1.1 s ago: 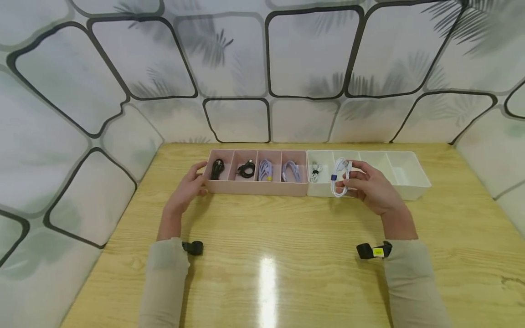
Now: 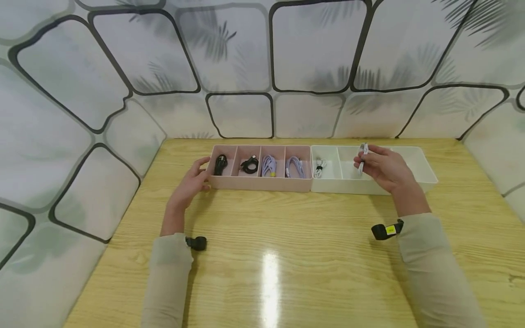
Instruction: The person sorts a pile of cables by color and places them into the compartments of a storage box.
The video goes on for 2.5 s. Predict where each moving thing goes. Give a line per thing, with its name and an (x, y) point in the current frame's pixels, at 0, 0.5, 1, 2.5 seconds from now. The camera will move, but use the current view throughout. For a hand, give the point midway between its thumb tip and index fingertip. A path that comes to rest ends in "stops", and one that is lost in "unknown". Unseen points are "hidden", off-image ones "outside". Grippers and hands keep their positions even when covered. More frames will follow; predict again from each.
coiled white cable: (363, 159) (354, 160) (350, 158) (346, 170)
right hand: (362, 151) (350, 150) (350, 150) (344, 155)

